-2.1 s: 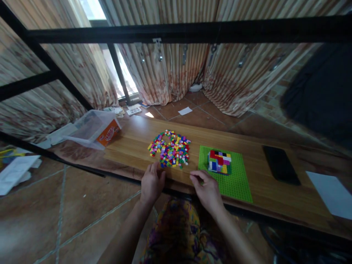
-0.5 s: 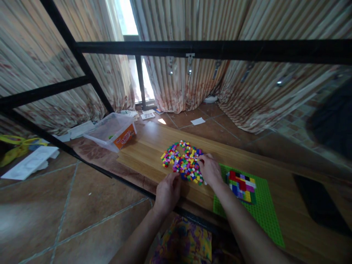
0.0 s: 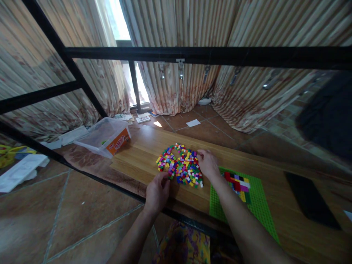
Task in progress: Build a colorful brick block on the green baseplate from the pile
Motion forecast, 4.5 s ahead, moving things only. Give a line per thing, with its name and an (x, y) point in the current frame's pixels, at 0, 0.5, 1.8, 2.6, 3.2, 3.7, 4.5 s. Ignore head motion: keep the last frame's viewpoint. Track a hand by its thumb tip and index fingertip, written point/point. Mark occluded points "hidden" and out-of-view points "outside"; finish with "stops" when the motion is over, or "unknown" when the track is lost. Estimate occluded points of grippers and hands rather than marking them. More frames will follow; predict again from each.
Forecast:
small purple brick: hidden hidden hidden hidden hidden (221, 187) (231, 181)
small pink brick: hidden (192, 153) (239, 189) (246, 186) hidden hidden (244, 187)
left hand: (167, 181)/(170, 176) (167, 181)/(169, 176) (221, 193)/(224, 189) (233, 195)/(233, 184) (232, 197)/(234, 186) (221, 189)/(224, 183) (232, 184)/(232, 183)
right hand: (198, 156)/(195, 153) (192, 155)/(190, 153) (243, 189)/(239, 187) (250, 180)/(244, 179) (236, 182)/(246, 175) (248, 188)/(251, 183) (255, 198)/(250, 192)

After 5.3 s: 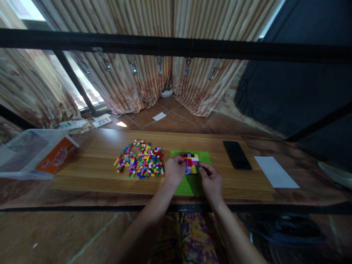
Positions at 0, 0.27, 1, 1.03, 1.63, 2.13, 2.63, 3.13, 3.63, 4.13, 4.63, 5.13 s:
small blue brick: hidden hidden hidden hidden hidden hidden (169, 177) (177, 182) (191, 178) (199, 165) (195, 163) (194, 162)
left hand: (183, 163)/(186, 162) (183, 163)/(186, 163) (173, 160)/(177, 160) (168, 159)/(172, 159) (130, 150)/(128, 148) (139, 154)/(140, 154) (168, 178)/(169, 174) (177, 185)/(176, 185) (157, 171)/(157, 172) (139, 153)/(137, 154) (171, 160)/(173, 161) (184, 160)/(185, 163)
right hand: (201, 167)/(199, 164) (198, 167)/(197, 163) (198, 171)/(200, 165) (199, 171)/(200, 165) (198, 171)/(199, 167) (202, 171)/(202, 166) (172, 182)/(170, 178) (177, 186)/(176, 186) (192, 182)/(192, 181) (201, 168)/(200, 167) (197, 164)/(196, 163) (195, 162)/(197, 161)

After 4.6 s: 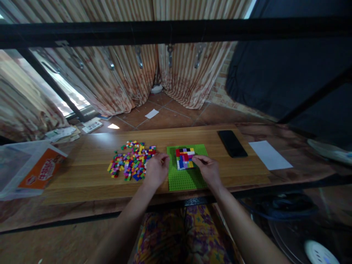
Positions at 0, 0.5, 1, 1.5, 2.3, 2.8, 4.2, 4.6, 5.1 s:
left hand: (166, 158)/(168, 158) (180, 156)/(180, 159) (180, 155)/(179, 158) (175, 170)/(177, 166) (178, 176)/(180, 171) (179, 177)/(180, 171) (173, 179)/(175, 175) (139, 157)/(141, 153) (135, 158)/(141, 153)
right hand: (193, 158)/(192, 158) (190, 157)/(192, 156) (189, 157)/(192, 157) (201, 165)/(198, 162) (199, 169)/(196, 164) stops

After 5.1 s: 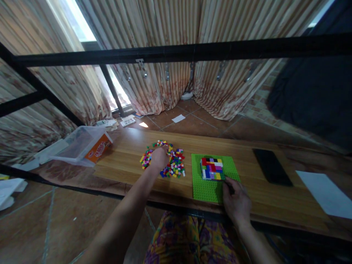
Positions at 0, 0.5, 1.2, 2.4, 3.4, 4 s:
left hand: (164, 155)/(169, 152) (191, 167)/(189, 160) (201, 166)/(205, 158) (204, 165)/(207, 165) (203, 164)/(203, 162) (177, 152)/(176, 151)

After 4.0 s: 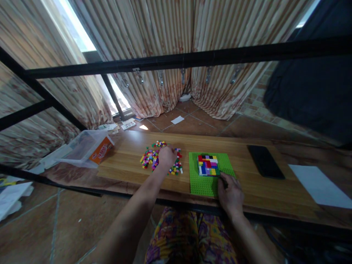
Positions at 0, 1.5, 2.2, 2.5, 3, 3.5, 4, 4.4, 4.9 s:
left hand: (175, 151)/(174, 151) (174, 153)/(177, 151) (199, 164)/(203, 163) (200, 164)/(203, 166) (200, 164)/(204, 166) (194, 172)/(203, 162) (172, 184)/(176, 179) (165, 181)/(168, 178) (159, 177)/(159, 171)

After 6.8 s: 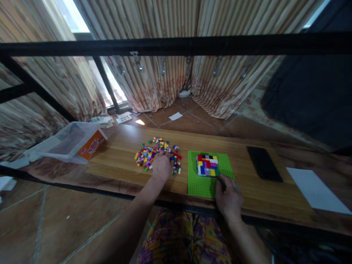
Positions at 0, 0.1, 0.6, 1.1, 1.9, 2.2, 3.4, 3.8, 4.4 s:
left hand: (171, 161)/(171, 159) (171, 161)/(171, 159) (173, 160)/(173, 162) (165, 160)/(171, 157) (162, 175)/(162, 173) (168, 173)/(166, 169) (169, 170)/(170, 170) (193, 169)/(197, 167) (199, 166)/(201, 167)

